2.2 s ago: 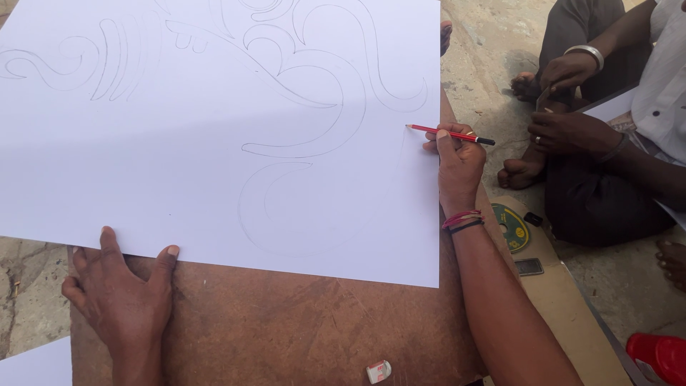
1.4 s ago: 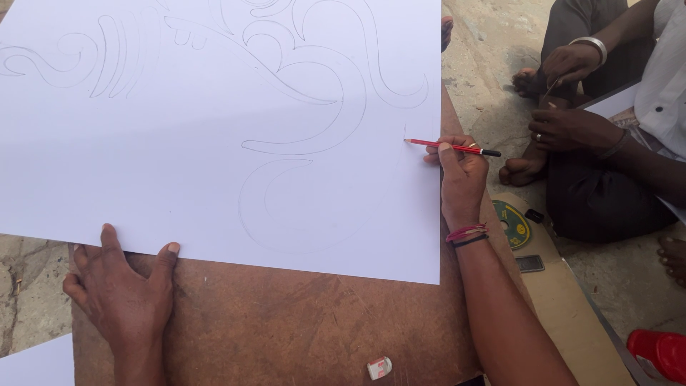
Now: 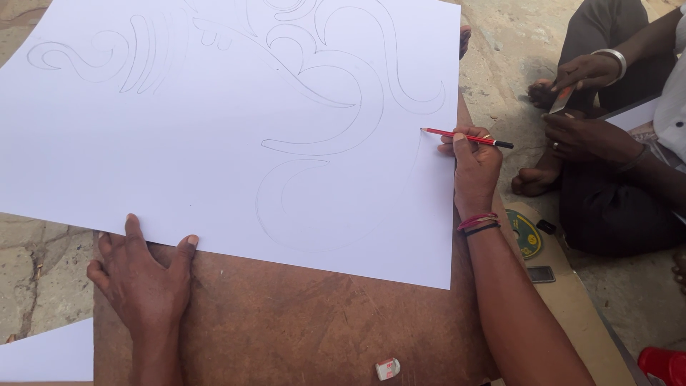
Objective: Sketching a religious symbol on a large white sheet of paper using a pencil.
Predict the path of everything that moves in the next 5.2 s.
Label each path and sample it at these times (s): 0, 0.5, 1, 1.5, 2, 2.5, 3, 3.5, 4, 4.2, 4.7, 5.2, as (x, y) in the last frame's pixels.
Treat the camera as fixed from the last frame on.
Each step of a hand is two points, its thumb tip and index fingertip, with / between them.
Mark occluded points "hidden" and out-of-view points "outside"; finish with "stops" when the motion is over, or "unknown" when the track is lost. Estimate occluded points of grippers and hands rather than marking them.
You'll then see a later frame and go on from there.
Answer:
red pencil with black end: (466, 137) (466, 146) (467, 137) (466, 138) (466, 139) (464, 140) (467, 142) (466, 143) (465, 150) (464, 158) (459, 169) (451, 183)
right hand: (459, 134)/(454, 131) (457, 143)/(453, 140) (460, 134)/(456, 131) (458, 134)/(454, 132) (458, 135)/(455, 132) (456, 137)/(452, 134) (460, 138)/(456, 135) (458, 139)/(454, 137) (457, 148)/(453, 145) (456, 154)/(451, 151) (451, 167)/(446, 164) (441, 181)/(436, 178)

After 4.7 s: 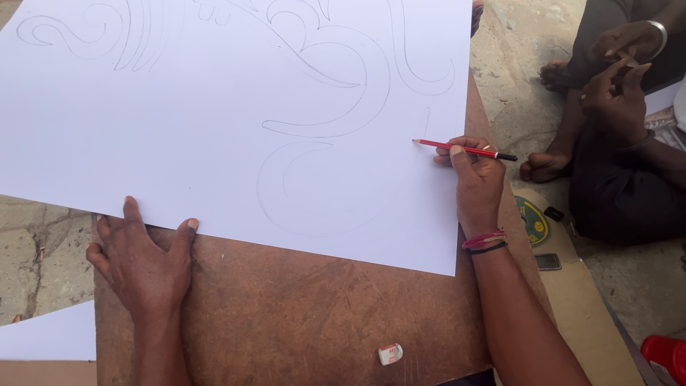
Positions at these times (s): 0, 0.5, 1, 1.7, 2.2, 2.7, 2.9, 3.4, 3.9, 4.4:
red pencil with black end: (464, 149) (456, 163) (444, 181) (428, 195) (415, 204) (395, 211) (384, 211) (382, 201) (428, 255) (426, 251)
large white sketch sheet: (237, 88) (237, 88) (237, 88) (237, 88) (237, 88) (237, 88) (237, 88) (237, 88) (241, 66) (254, 23)
left hand: (196, 226)/(126, 208) (195, 227)/(124, 208) (196, 226)/(125, 207) (196, 223)/(123, 205) (196, 224)/(122, 206) (195, 222)/(121, 204) (195, 222)/(120, 204) (197, 223)/(123, 205) (190, 163)/(118, 142) (207, 141)/(143, 113)
right hand: (455, 147)/(450, 144) (445, 162)/(440, 159) (433, 180)/(427, 176) (418, 195)/(412, 191) (403, 204)/(397, 200) (385, 211)/(378, 207) (375, 213)/(368, 207) (379, 200)/(372, 195) (415, 262)/(415, 236) (406, 263)/(403, 237)

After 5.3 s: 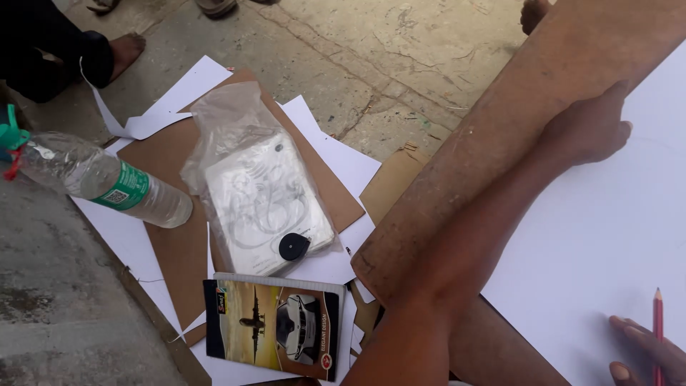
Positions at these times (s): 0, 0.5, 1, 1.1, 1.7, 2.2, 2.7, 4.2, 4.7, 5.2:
red pencil with black end: (658, 338) outside outside outside outside outside outside hidden hidden outside
large white sketch sheet: (622, 236) (575, 264) (678, 240) outside outside stops
left hand: (625, 129)/(622, 83) (583, 165)/(603, 149) (606, 158)/(642, 132) (573, 163)/(603, 135) (494, 231)/(503, 198) (492, 229)/(501, 196) (492, 228)/(501, 195) (485, 269)/(500, 214) (521, 279)/(538, 221) (482, 259)/(482, 206)

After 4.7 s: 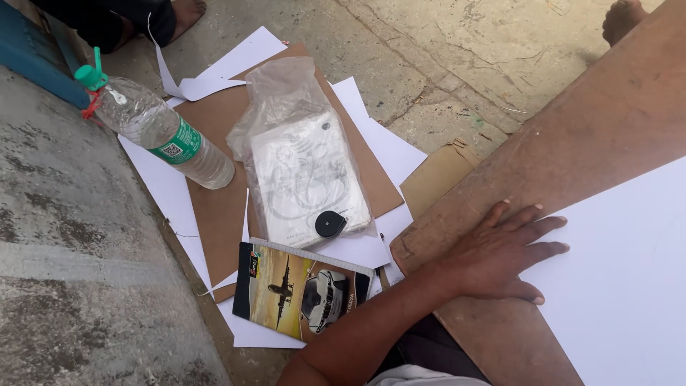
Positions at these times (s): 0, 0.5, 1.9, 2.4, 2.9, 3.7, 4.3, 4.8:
left hand: (537, 305)/(561, 248) (499, 280)/(504, 226) (508, 281)/(513, 228) (511, 280)/(516, 226) stops

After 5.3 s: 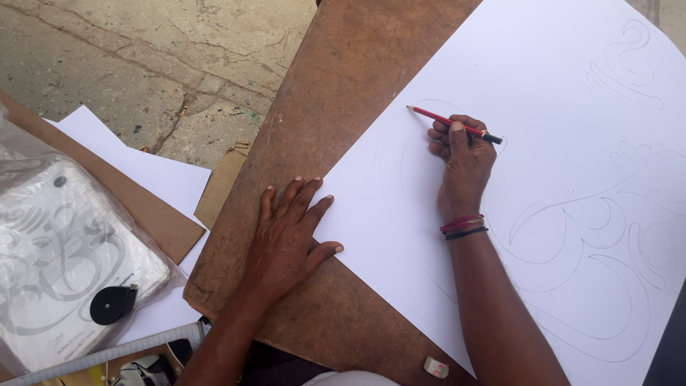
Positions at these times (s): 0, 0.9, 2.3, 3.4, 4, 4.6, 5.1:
red pencil with black end: (454, 124) (466, 124) (471, 126) (470, 126) (458, 126) (450, 133) (446, 144)
right hand: (459, 121)/(450, 119) (470, 121)/(462, 118) (474, 124)/(466, 120) (475, 125)/(466, 120) (463, 124)/(453, 121) (456, 129)/(445, 128) (452, 141)/(440, 141)

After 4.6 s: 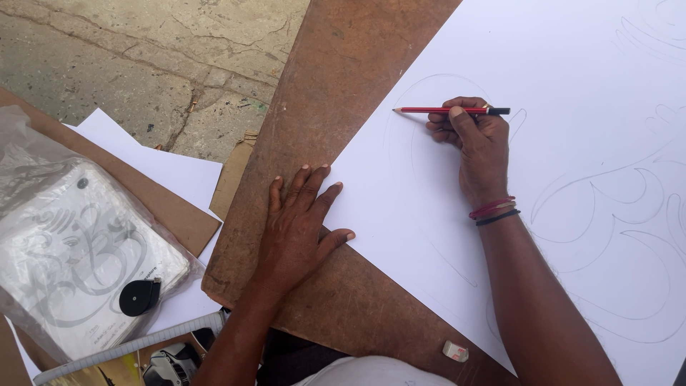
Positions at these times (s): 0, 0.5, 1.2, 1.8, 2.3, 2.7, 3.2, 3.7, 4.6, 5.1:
red pencil with black end: (451, 110) (447, 122) (446, 135) (446, 141) (447, 148) (449, 158) (450, 158) stops
right hand: (457, 106)/(446, 106) (453, 118)/(441, 119) (452, 128)/(441, 133) (450, 135)/(440, 140) (450, 144)/(441, 147) (451, 152)/(441, 157) (452, 157)/(443, 163) (453, 157)/(443, 162) (459, 164)/(449, 171) (455, 159)/(445, 166)

